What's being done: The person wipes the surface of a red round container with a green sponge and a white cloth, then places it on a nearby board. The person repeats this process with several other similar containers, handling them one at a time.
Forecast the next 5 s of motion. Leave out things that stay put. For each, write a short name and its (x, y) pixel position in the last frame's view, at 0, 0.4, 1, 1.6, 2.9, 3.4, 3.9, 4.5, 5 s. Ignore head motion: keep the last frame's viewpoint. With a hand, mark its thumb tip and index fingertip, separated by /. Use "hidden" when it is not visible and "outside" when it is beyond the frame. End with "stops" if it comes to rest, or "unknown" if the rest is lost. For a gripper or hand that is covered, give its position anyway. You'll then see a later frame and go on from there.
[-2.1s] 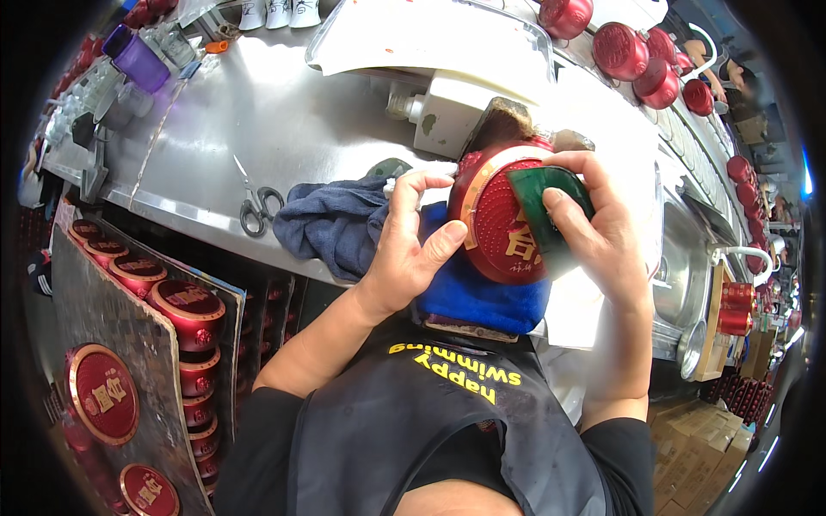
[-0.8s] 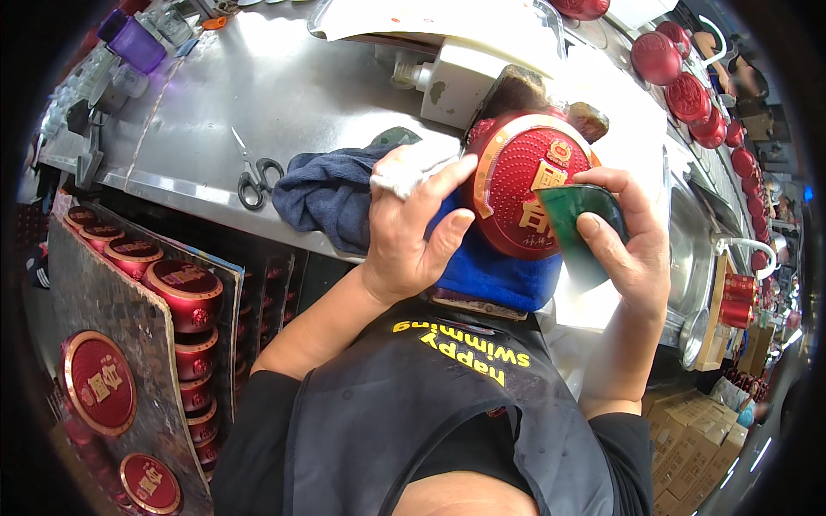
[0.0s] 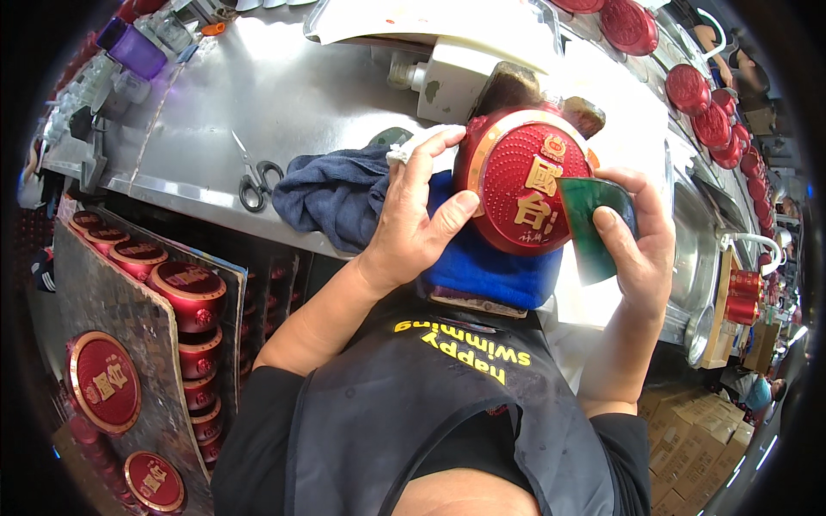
green scraper card: (596, 226) (625, 169) hidden hidden (565, 189) (549, 196) (545, 191) (551, 198) (544, 195)
white cloth: (413, 146) (413, 89) (430, 74) (466, 80) (464, 69) (454, 70) (450, 76) (462, 75) (463, 76)
left hand: (477, 200)/(455, 136) (480, 113)/(474, 106) (503, 110)/(489, 111) (515, 150)/(514, 118) (500, 117)/(500, 115) (489, 115)/(488, 115) (484, 121)/(484, 118) (500, 125)/(504, 116) (501, 125)/(503, 115)
right hand: (597, 211)/(596, 172) (625, 187)/(624, 147) (590, 184)/(573, 137) (601, 177)/(588, 132) (578, 166)/(563, 136) (562, 175)/(543, 141) (562, 164)/(542, 134) (567, 172)/(549, 141) (562, 170)/(545, 136)

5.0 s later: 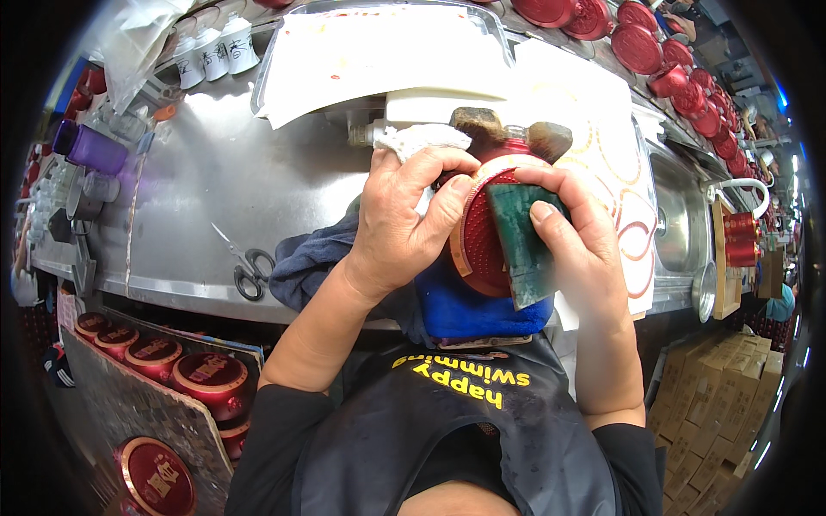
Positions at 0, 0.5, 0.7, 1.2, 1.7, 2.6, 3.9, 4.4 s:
green scraper card: (524, 240) (523, 246) (522, 244) (527, 237) (530, 236) (534, 236) (569, 229) (590, 222)
white cloth: (421, 138) (419, 139) (420, 142) (423, 148) (429, 150) (431, 147) (427, 147) (444, 152)
left hand: (470, 183)/(470, 169) (466, 184)/(468, 172) (467, 187)/(474, 171) (470, 191)/(482, 175) (477, 201)/(494, 177) (482, 207)/(496, 177) (489, 208)/(492, 172) (502, 224)/(497, 171)
right hand: (537, 211)/(515, 178) (535, 222)/(512, 182) (533, 218)/(509, 180) (540, 214)/(517, 174) (539, 214)/(521, 172) (545, 211)/(529, 174) (581, 211)/(573, 172) (601, 208)/(593, 168)

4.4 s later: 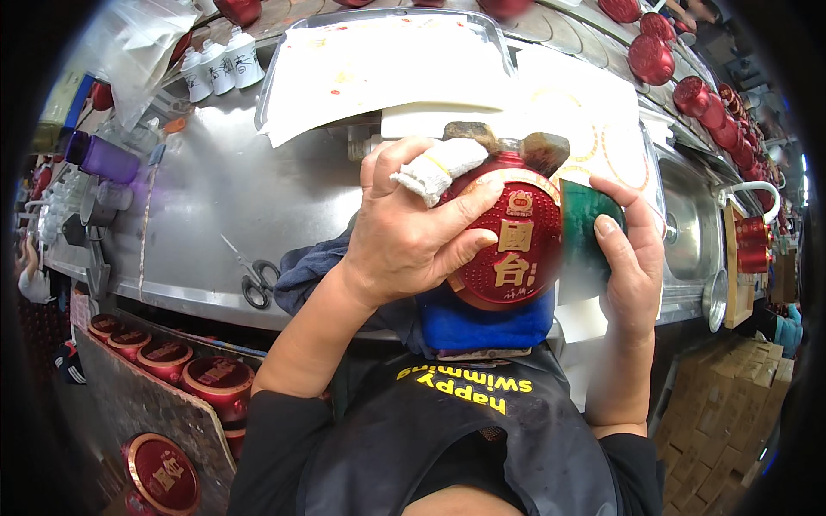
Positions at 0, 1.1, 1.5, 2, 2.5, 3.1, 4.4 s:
green scraper card: (587, 235) (581, 225) (599, 238) (591, 226) (591, 220) (583, 212) hidden
gold ring decal strip: (514, 175) (533, 183) (539, 185) (530, 180) (536, 182) (537, 186) (550, 202)
white cloth: (436, 168) (483, 162) (484, 106) (477, 94) (484, 101) (490, 104) (484, 101)
left hand: (494, 239)/(491, 186) (520, 231)/(513, 164) (524, 167)/(512, 160) (517, 159)/(507, 151) (525, 175)/(506, 161) (523, 172)/(511, 161) (541, 180)/(529, 148)
right hand: (599, 220)/(591, 179) (562, 227)/(550, 206) (581, 253)/(585, 255) (554, 214)/(561, 203) (561, 208)/(561, 205) (558, 200)/(560, 210) (565, 242)/(561, 249)

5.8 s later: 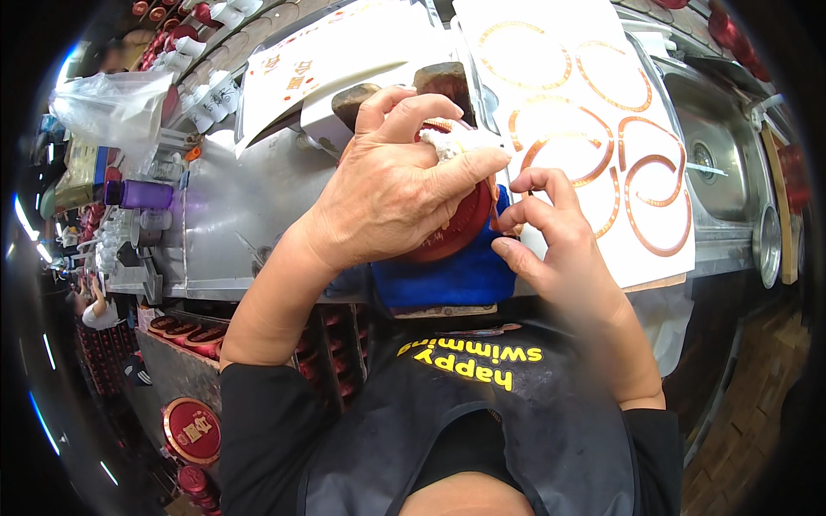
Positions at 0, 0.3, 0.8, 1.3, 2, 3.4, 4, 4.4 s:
green scraper card: hidden (537, 254) (534, 227) (545, 181) (533, 172) (537, 165) (537, 172) (536, 190)
gold ring decal strip: (490, 193) (470, 137) (467, 139) (466, 136) (460, 132) stops
white cloth: (457, 142) (472, 189) (418, 204) (403, 189) (413, 192) (380, 213) (430, 180) (447, 225)
left hand: (457, 182)/(505, 152) (468, 224)/(504, 203) (481, 261)/(462, 234) (467, 241)/(460, 238) (472, 240)/(472, 240) (436, 260)/(426, 247) (462, 222)/(463, 198) (488, 282)/(471, 225)
right hand: (501, 248)/(506, 231) (521, 278)/(517, 261) (506, 254)/(497, 242) (517, 204)/(502, 171) (492, 200)/(492, 176) (504, 190)/(502, 178) (497, 198)/(491, 183) (504, 208)/(491, 193)

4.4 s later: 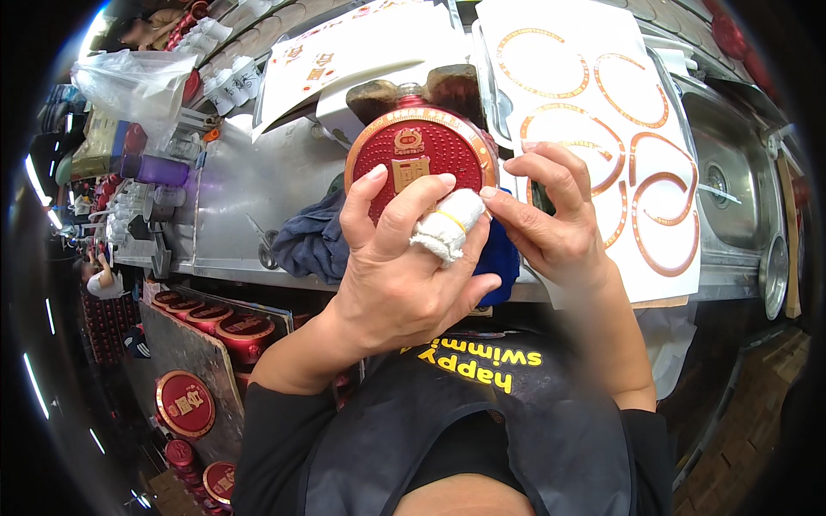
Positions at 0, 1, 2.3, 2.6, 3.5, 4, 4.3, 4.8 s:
green scraper card: (539, 196) (544, 184) (535, 223) hidden hidden hidden hidden (527, 245)
white cloth: (448, 223) (433, 195) (379, 212) (388, 237) (351, 235) (361, 222) (394, 235) (407, 231)
left hand: (484, 283)/(471, 225) (466, 232)/(476, 211) (438, 252)/(431, 239) (432, 270)/(434, 256) (420, 265)/(406, 253) (425, 254)/(412, 236) (435, 258)/(437, 252) (448, 249)/(440, 251)
right hand: (508, 212)/(494, 195) (529, 199)/(499, 165) (516, 238)/(488, 202) (522, 253)/(480, 218) (518, 263)/(476, 229) (489, 251)/(496, 228) (484, 258)/(487, 241) (504, 253)/(478, 225)

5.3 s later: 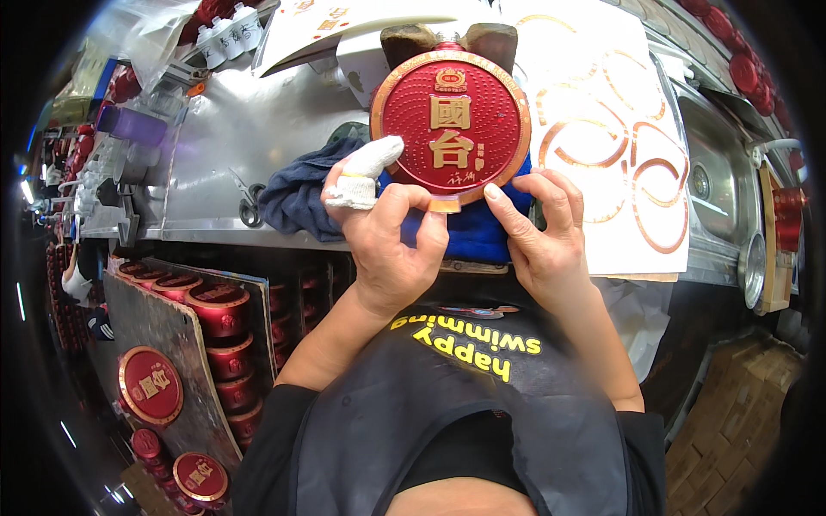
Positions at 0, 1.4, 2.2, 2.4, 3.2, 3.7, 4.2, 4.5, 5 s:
gold ring decal strip: (503, 77) (478, 57) (478, 56) (478, 56) (492, 63) (482, 59) (470, 58) stops
white cloth: (363, 173) (352, 158) (350, 161) (351, 160) (348, 164) (349, 160) (354, 176) stops
left hand: (437, 210)/(425, 204) (432, 186)/(381, 157) (445, 190)/(372, 137) (449, 191)/(373, 134) (448, 195)/(372, 129) (420, 196)/(377, 155) (425, 217)/(397, 172) (420, 220)/(398, 179) (416, 212)/(401, 186)
right hand: (525, 227)/(488, 190) (526, 228)/(490, 193) (529, 228)/(491, 193) (530, 228)/(491, 192) (518, 229)/(488, 195) (523, 224)/(511, 181) (531, 214)/(521, 172) stops

